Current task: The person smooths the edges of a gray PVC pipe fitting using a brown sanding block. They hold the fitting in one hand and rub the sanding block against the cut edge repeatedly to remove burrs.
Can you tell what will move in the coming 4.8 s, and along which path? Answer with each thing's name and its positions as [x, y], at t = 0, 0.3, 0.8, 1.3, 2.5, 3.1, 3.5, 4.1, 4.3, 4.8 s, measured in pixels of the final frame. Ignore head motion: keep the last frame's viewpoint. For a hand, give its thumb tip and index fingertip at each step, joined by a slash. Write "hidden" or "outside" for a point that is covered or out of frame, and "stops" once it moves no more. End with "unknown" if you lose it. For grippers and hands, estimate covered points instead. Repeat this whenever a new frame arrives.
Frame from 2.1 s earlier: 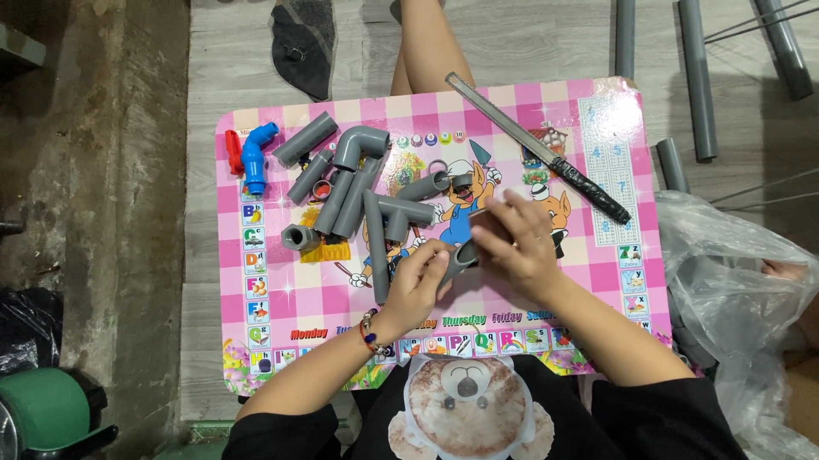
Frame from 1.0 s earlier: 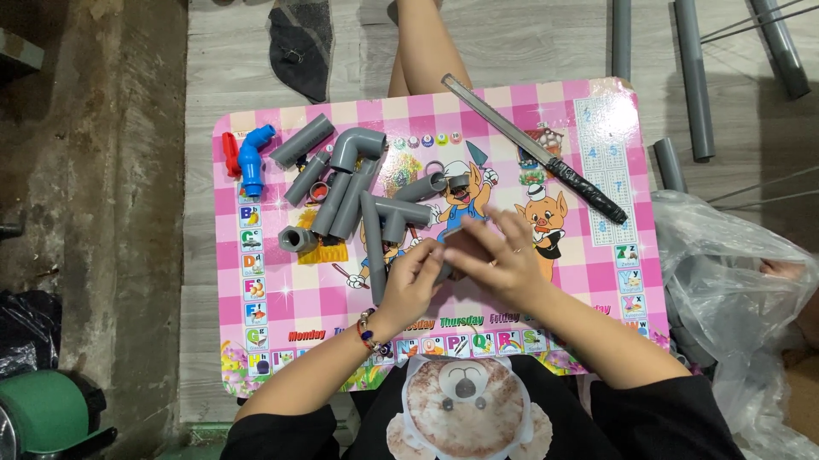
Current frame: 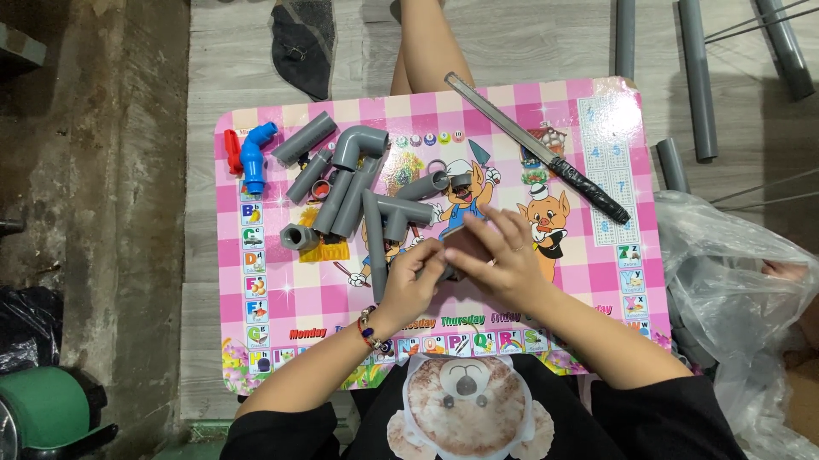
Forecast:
right hand: [454, 257]/[440, 251] [458, 251]/[446, 240] [457, 260]/[438, 260] [452, 267]/[437, 265] [464, 252]/[448, 245] [457, 266]/[436, 266] [453, 280]/[433, 265] [459, 279]/[450, 247] [477, 268]/[464, 238] [466, 273]/[445, 259]

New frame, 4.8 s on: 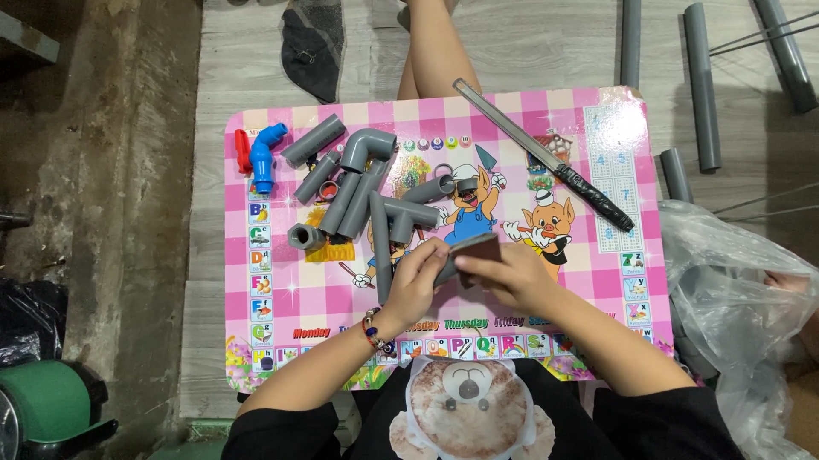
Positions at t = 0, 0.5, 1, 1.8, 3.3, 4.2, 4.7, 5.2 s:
brown sanding block: [477, 256] [486, 260] [480, 275] [475, 273] [483, 285] [491, 268] stops
left hand: [437, 247]/[452, 265] [441, 252]/[458, 262] [448, 253]/[463, 264] [456, 258]/[465, 263] [463, 269]/[473, 260] [467, 276]/[474, 265] [460, 271]/[469, 262] [458, 266]/[464, 256]
right hand: [472, 274]/[452, 259] [480, 266]/[529, 201] [481, 257]/[492, 250] [478, 279]/[493, 263] [478, 268]/[486, 253] [489, 253]/[497, 238] [491, 256]/[503, 227] [482, 259]/[494, 201]

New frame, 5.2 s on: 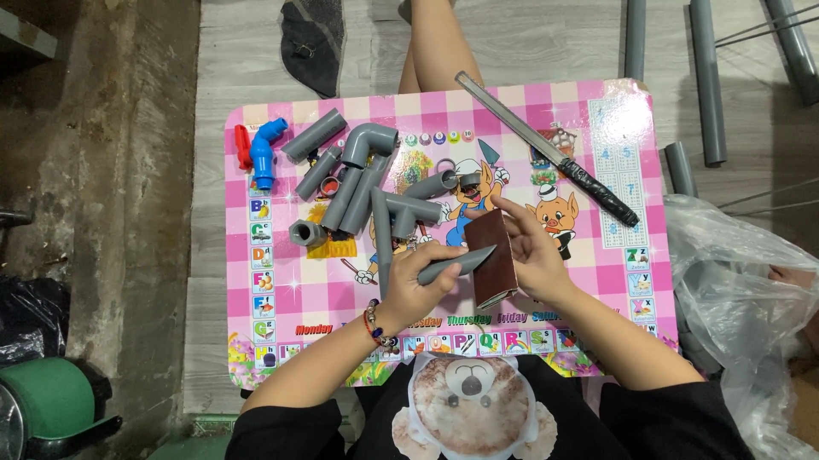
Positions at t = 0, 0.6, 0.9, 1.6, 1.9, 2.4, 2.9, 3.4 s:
gray angle-cut PVC pipe piece: [454, 266] [458, 270] [462, 270] [468, 275] stops
brown sanding block: [491, 258] [495, 262] [495, 261] [496, 266] [494, 255] [497, 257] [495, 242] [498, 244]
right hand: [483, 256]/[495, 197] [514, 311]/[487, 199] [514, 323]/[486, 200] [481, 333]/[495, 209] [482, 316]/[496, 199] [491, 314]/[500, 198] [480, 302]/[500, 195] [486, 305]/[505, 196]

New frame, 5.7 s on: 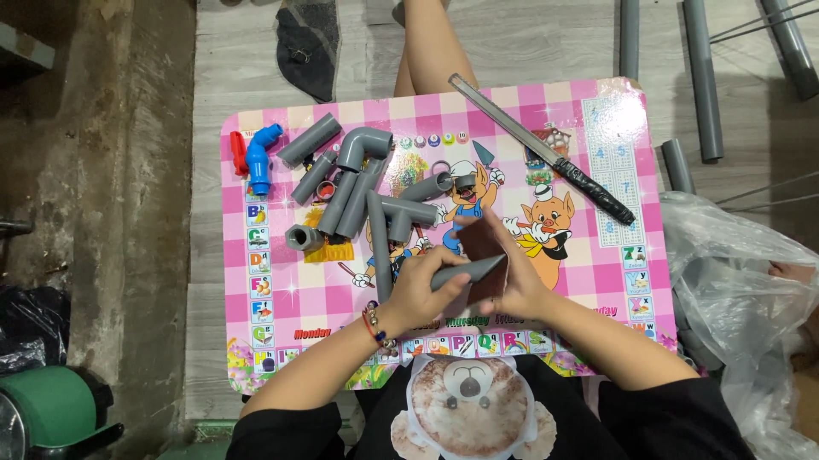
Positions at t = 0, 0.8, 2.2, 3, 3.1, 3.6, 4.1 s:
gray angle-cut PVC pipe piece: [463, 272] [468, 271] [470, 259] [469, 254] [469, 253] [478, 266] [467, 253]
brown sanding block: [484, 258] [492, 251] [492, 240] [488, 244] [486, 244] [493, 233] [488, 233]
left hand: [465, 280]/[464, 269] [476, 279]/[468, 258] [470, 271]/[468, 258] [468, 265]/[468, 253] [469, 268]/[468, 254] [481, 289]/[479, 257] [460, 263]/[468, 245]
right hand: [478, 325]/[486, 206] [488, 306]/[493, 197] [492, 285]/[493, 193] [484, 290]/[484, 195] [483, 290]/[483, 196] [491, 278]/[492, 195] [481, 276]/[489, 192]

